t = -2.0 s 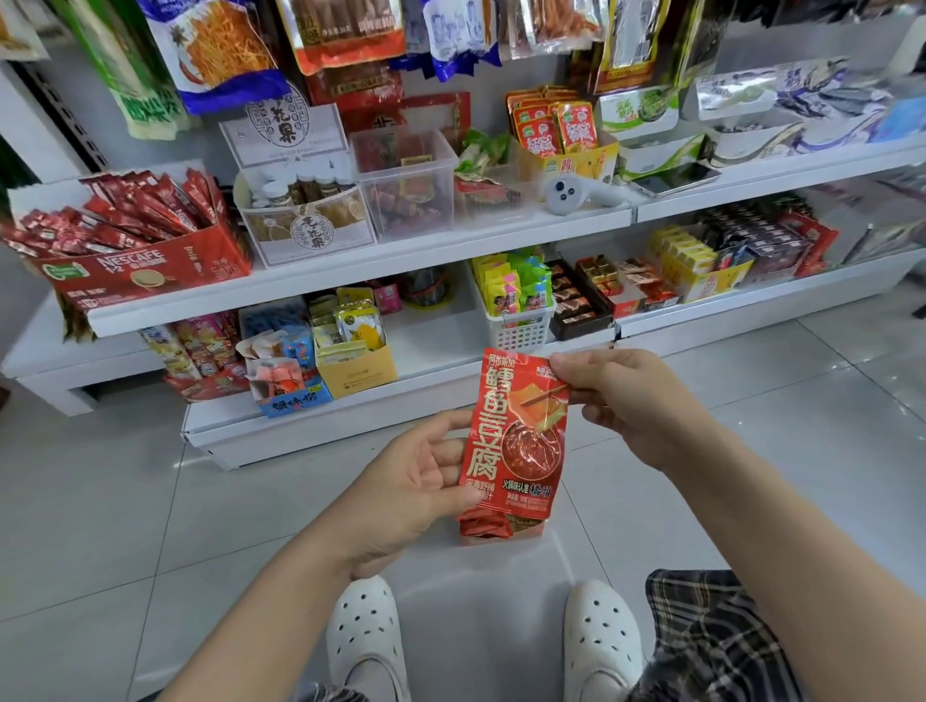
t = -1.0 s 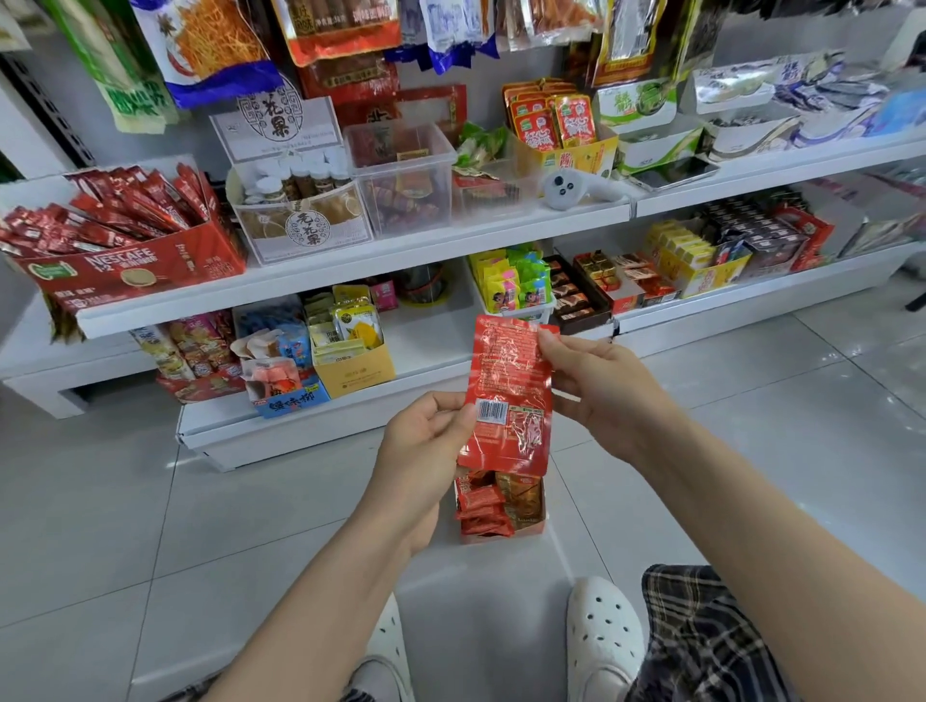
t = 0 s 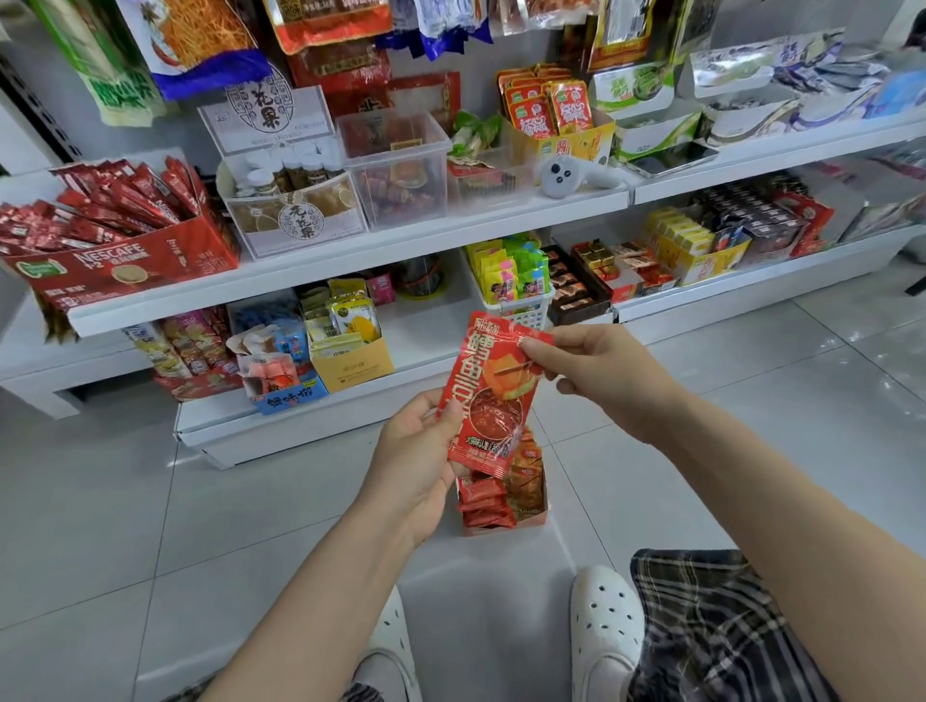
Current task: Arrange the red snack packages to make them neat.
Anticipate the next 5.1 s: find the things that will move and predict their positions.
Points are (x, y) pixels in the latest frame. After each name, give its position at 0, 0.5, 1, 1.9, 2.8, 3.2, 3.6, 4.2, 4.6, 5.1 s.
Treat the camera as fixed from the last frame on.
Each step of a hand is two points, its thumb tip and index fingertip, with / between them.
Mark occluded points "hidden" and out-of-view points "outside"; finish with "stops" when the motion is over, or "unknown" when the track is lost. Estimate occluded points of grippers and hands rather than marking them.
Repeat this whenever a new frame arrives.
red fish tofu snack packet: (493, 394) (477, 450) (470, 467) hidden hidden hidden hidden hidden hidden hidden
red fish tofu snack packet: hidden hidden hidden (473, 457) (506, 397) (496, 425) (503, 416) (486, 398) (488, 390) (501, 387)
left hand: (459, 399)/(471, 392) (446, 519)/(460, 493) (456, 514)/(468, 498) (467, 512)/(479, 491) (477, 525)/(480, 516) (476, 424)/(495, 416) (484, 466)/(493, 421) (487, 405)/(543, 418) (459, 408)/(450, 395) (459, 412)/(465, 394)
right hand: (523, 340)/(515, 353) (511, 437)/(506, 438) (491, 465)/(482, 462) (501, 462)/(490, 459) (515, 373)/(521, 374) (515, 365)/(520, 367) (529, 338)/(526, 355) (516, 326)/(503, 344) (518, 318)/(494, 346) (526, 320)/(514, 344)

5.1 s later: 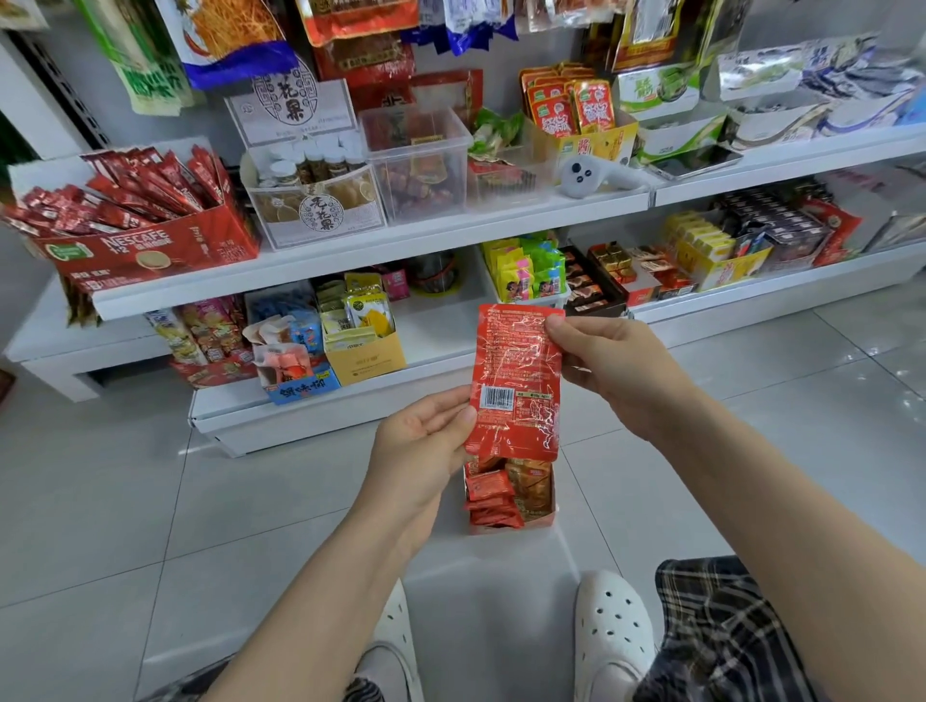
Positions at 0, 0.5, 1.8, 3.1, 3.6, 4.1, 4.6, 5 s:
red fish tofu snack packet: (517, 382) (531, 389) (481, 455) hidden hidden hidden hidden hidden
red fish tofu snack packet: hidden hidden hidden (481, 455) (518, 408) (511, 415) (529, 403) (529, 394)
left hand: (473, 406)/(480, 388) (521, 415)/(530, 406) (475, 502)/(482, 488) (479, 486)/(486, 482) (484, 510)/(487, 492) (511, 424)/(505, 399) (516, 446)/(514, 421) (505, 445)/(502, 427)
right hand: (545, 316)/(531, 340) (527, 325)/(503, 344) (501, 447)/(497, 443) (489, 455)/(489, 454) (525, 380)/(526, 380) (529, 358)/(534, 362) (532, 321)/(528, 336) (542, 314)/(537, 330)

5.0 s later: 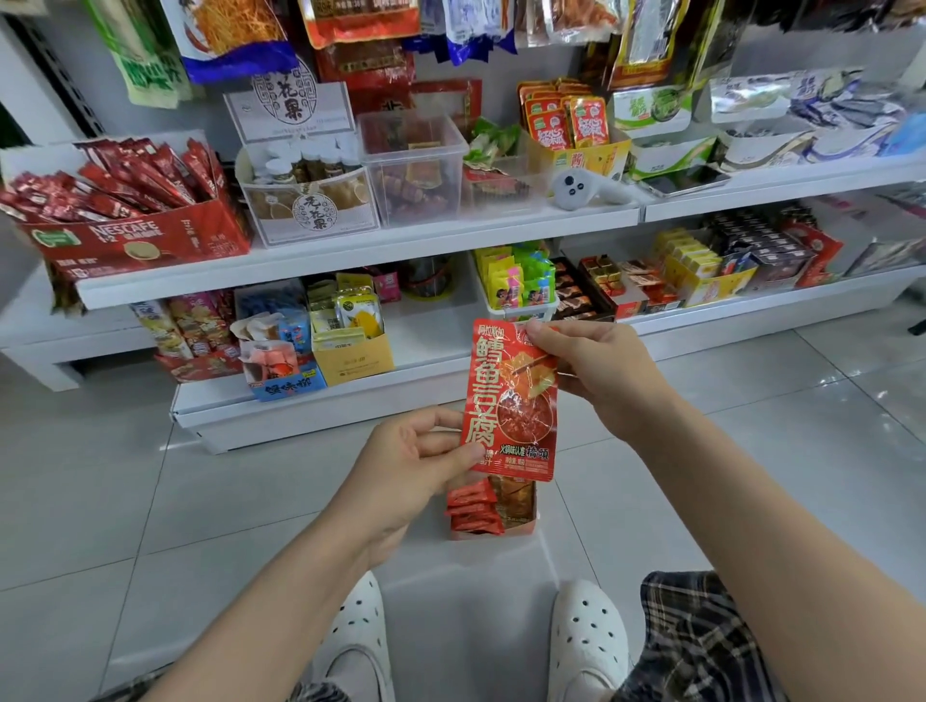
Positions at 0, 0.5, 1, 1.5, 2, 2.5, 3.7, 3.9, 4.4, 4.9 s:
red fish tofu snack packet: (511, 400) (518, 393) (493, 391) (495, 390) (483, 392) (488, 392) (461, 454) (465, 477) (464, 475) hidden
left hand: (484, 448)/(483, 431) (450, 407)/(450, 457) (504, 404)/(544, 417) (467, 420)/(475, 401) (476, 384)/(529, 409) (460, 407)/(460, 399) (472, 515)/(469, 483) (469, 515)/(471, 489) (474, 511)/(472, 480) (473, 517)/(471, 488)
right hand: (526, 321)/(521, 336) (537, 316)/(532, 332) (507, 321)/(489, 331) (522, 320)/(501, 339) (507, 326)/(485, 333) (517, 336)/(504, 352) (481, 449)/(474, 448) (486, 471)/(478, 477) (486, 479)/(474, 486) (474, 460)/(468, 454)

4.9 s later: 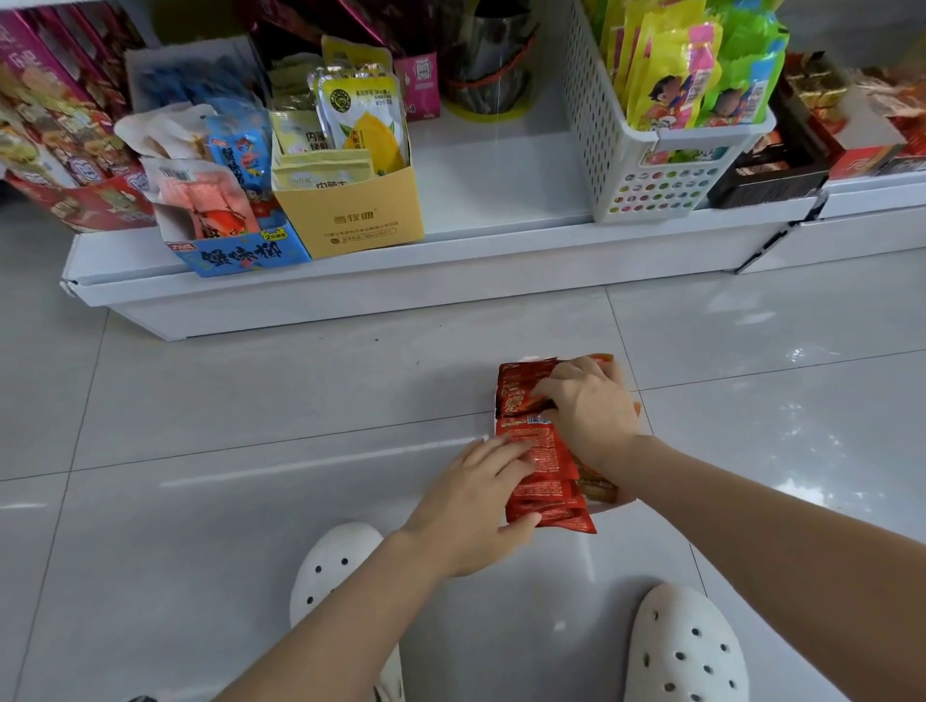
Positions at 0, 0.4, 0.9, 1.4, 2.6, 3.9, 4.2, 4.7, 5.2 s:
red fish tofu snack packet: (522, 395) (522, 399) (552, 365) (717, 360) hidden hidden hidden hidden (673, 431)
left hand: (542, 504)/(538, 450) (548, 509)/(549, 452) (543, 504)/(541, 455) (499, 449)/(503, 418) outside/(877, 621) unknown
right hand: (542, 401)/(532, 388) (536, 393)/(534, 380) (580, 332)/(586, 329) (853, 298)/(829, 276) unknown

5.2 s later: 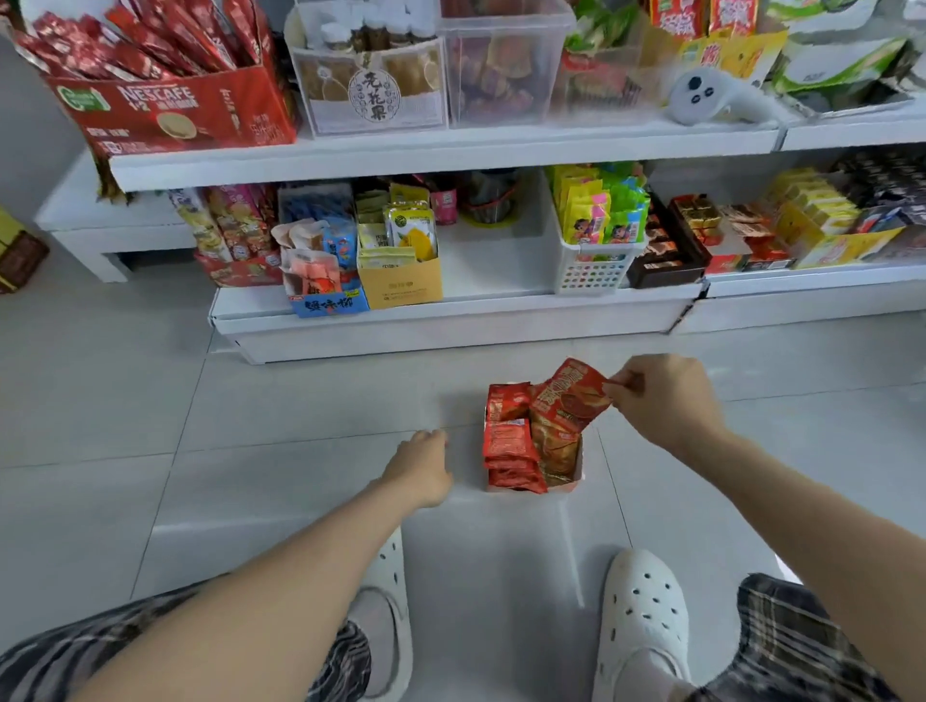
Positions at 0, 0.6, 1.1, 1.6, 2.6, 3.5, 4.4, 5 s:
red fish tofu snack packet: (570, 398) (506, 402) (503, 420) (502, 422) hidden hidden hidden hidden
red fish tofu snack packet: hidden hidden hidden hidden (547, 349) (615, 398) (645, 314) (600, 324)
left hand: (444, 472)/(445, 440) (522, 472)/(509, 428) (512, 474)/(508, 432) (493, 459)/(506, 422) (503, 486)/(511, 452) (561, 470)/(582, 386) (583, 358)/(644, 395) (559, 346)/(566, 344)
right hand: (612, 384)/(613, 392) (537, 397)/(535, 398) (529, 412)/(524, 419) (518, 436)/(505, 435) (575, 326)/(576, 328) (661, 291)/(638, 334) (708, 231)/(682, 288) (670, 260)/(638, 268)

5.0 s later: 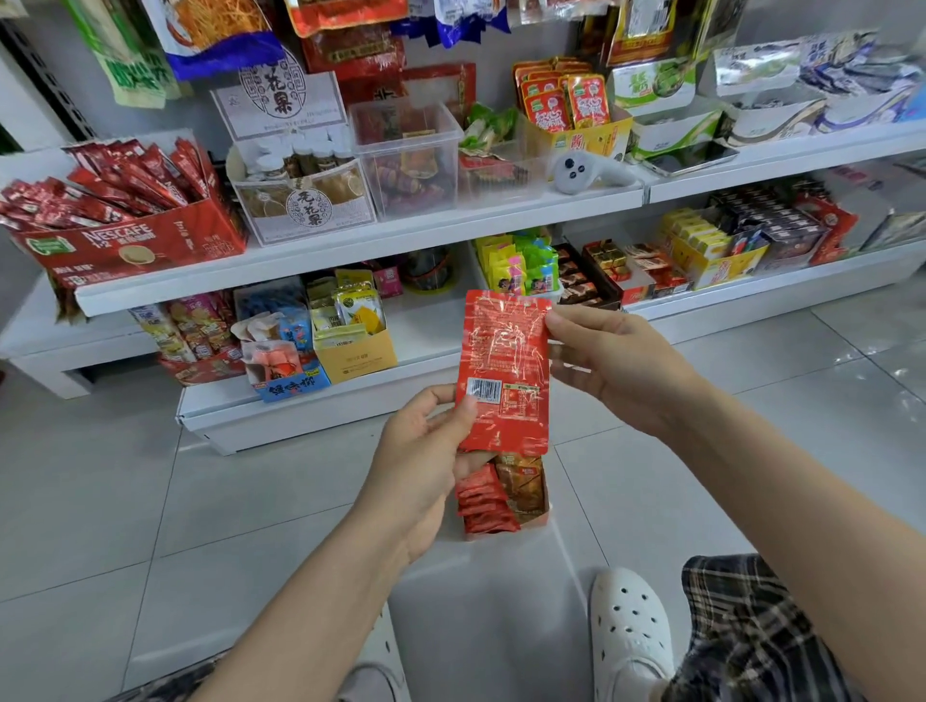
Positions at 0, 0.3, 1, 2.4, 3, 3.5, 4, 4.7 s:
red fish tofu snack packet: (505, 372) (504, 370) (513, 395) (471, 465) hidden hidden hidden hidden
red fish tofu snack packet: hidden hidden hidden hidden (469, 452) (476, 418) (494, 387) (493, 408)
left hand: (474, 395)/(482, 392) (447, 385)/(493, 398) (478, 412)/(475, 408) (461, 488)/(461, 454) (484, 507)/(471, 468) (487, 507)/(473, 488) (476, 413)/(476, 389) (466, 464)/(477, 407)
right hand: (546, 316)/(526, 324) (544, 318)/(522, 320) (538, 341)/(537, 345) (485, 477)/(476, 478) (483, 440)/(481, 434) (488, 395)/(492, 390) (508, 331)/(512, 329) (515, 339)/(518, 355)

